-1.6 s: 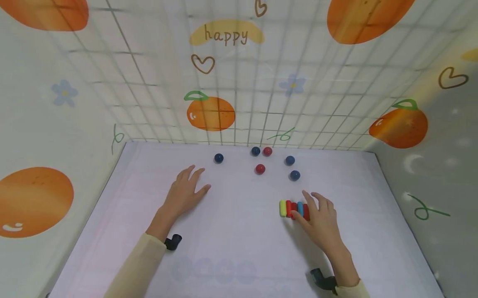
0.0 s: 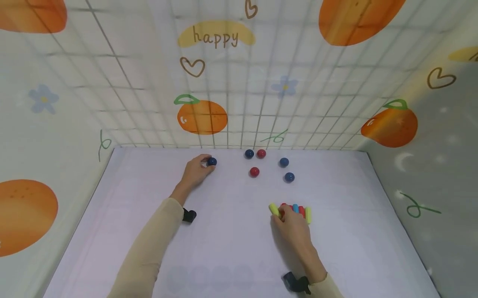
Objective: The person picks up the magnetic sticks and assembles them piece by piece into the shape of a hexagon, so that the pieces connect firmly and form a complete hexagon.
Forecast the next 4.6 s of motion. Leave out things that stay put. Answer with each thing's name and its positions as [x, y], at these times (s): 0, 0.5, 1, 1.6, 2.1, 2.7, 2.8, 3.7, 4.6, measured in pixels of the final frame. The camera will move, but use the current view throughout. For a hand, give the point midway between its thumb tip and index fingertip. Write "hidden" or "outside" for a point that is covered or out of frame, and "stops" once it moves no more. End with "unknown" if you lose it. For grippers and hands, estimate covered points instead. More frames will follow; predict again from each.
dark blue magnetic ball: [212, 162] [212, 164] [208, 169] [198, 192] [197, 206] [198, 209] [198, 209] [200, 210] [198, 217]
yellow-green magnetic stick: [274, 210] [274, 210] [272, 206] [259, 199] [245, 198] [231, 201] [227, 203] [216, 205] [211, 210]
left hand: [212, 161] [212, 163] [208, 169] [198, 191] [198, 205] [198, 208] [198, 208] [200, 209] [204, 214]
right hand: [275, 214] [274, 213] [272, 208] [258, 201] [245, 200] [231, 203] [228, 204] [215, 204] [212, 208]

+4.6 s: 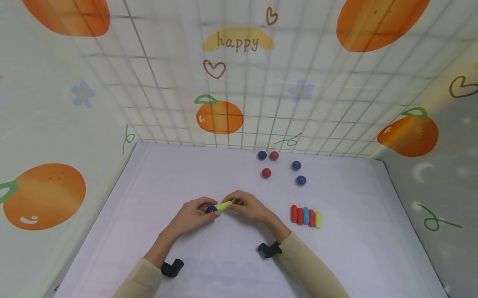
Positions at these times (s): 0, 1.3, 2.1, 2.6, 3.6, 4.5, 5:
red magnetic ball: [266, 173] [266, 173] [266, 173] [266, 173] [266, 172] [250, 177] [238, 182]
right hand: [224, 204] [230, 200] [255, 174] [268, 168] [265, 172] [250, 176] [238, 182]

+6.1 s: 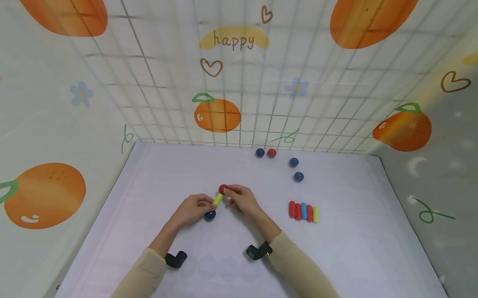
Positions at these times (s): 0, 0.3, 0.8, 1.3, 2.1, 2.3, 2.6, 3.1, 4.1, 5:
yellow-green magnetic stick: [317, 215] [317, 215] [317, 215] [317, 215] [317, 215] [317, 215] [317, 215] [317, 215] [317, 213] [319, 206]
left hand: [214, 205] [214, 205] [220, 194] [221, 192] [217, 192] stops
right hand: [223, 188] [223, 189] [222, 190] [223, 190] [253, 189] [266, 193] [284, 197] [313, 202] [316, 214] [319, 208]

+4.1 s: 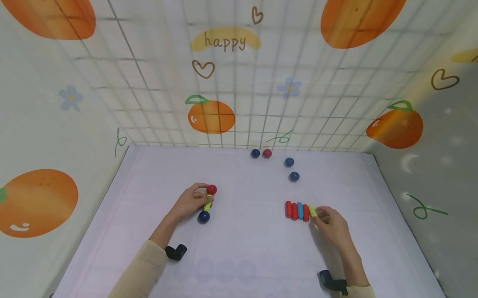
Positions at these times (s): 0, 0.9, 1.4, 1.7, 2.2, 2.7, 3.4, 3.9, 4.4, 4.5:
dark blue magnetic ball: [204, 217] [204, 217] [204, 217] [204, 217] [204, 217] [204, 217] [204, 217] [207, 220] [208, 225] [208, 227]
yellow-green magnetic stick: [313, 212] [315, 205] [297, 195] [282, 190] [258, 182] [238, 181] [225, 187] [224, 188] [222, 192] [221, 193]
right hand: [312, 213] [314, 208] [296, 196] [282, 191] [259, 182] [240, 182] [227, 186] [226, 186] [224, 189] [223, 190]

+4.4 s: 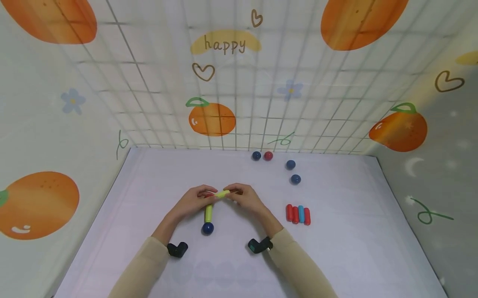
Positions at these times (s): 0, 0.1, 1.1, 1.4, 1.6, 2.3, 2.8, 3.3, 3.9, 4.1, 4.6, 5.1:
dark blue magnetic ball: [296, 180] [296, 180] [296, 180] [296, 180] [296, 180] [296, 180] [295, 179] [296, 179] [293, 179] [287, 180] [271, 184] [253, 186]
right hand: [224, 192] [223, 193] [240, 189] [257, 184] [267, 182] [296, 176] [296, 177] [295, 178] [292, 179] [286, 180] [269, 184] [252, 186]

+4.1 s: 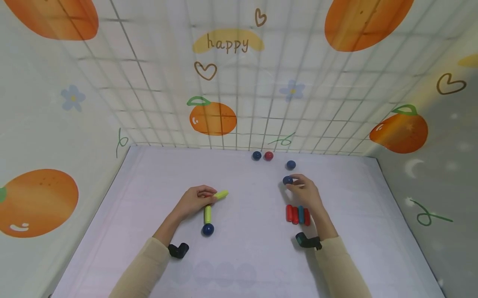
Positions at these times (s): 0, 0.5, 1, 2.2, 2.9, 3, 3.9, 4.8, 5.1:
red magnetic ball: [209, 199] [209, 199] [209, 199] hidden [208, 210] [207, 210] stops
dark blue magnetic ball: [288, 180] [272, 184] [254, 186] [233, 190] [229, 192] [229, 192] [224, 190] stops
right hand: [286, 180] [270, 184] [253, 186] [231, 190] [229, 191] [230, 191] [261, 191] [307, 206] [310, 211]

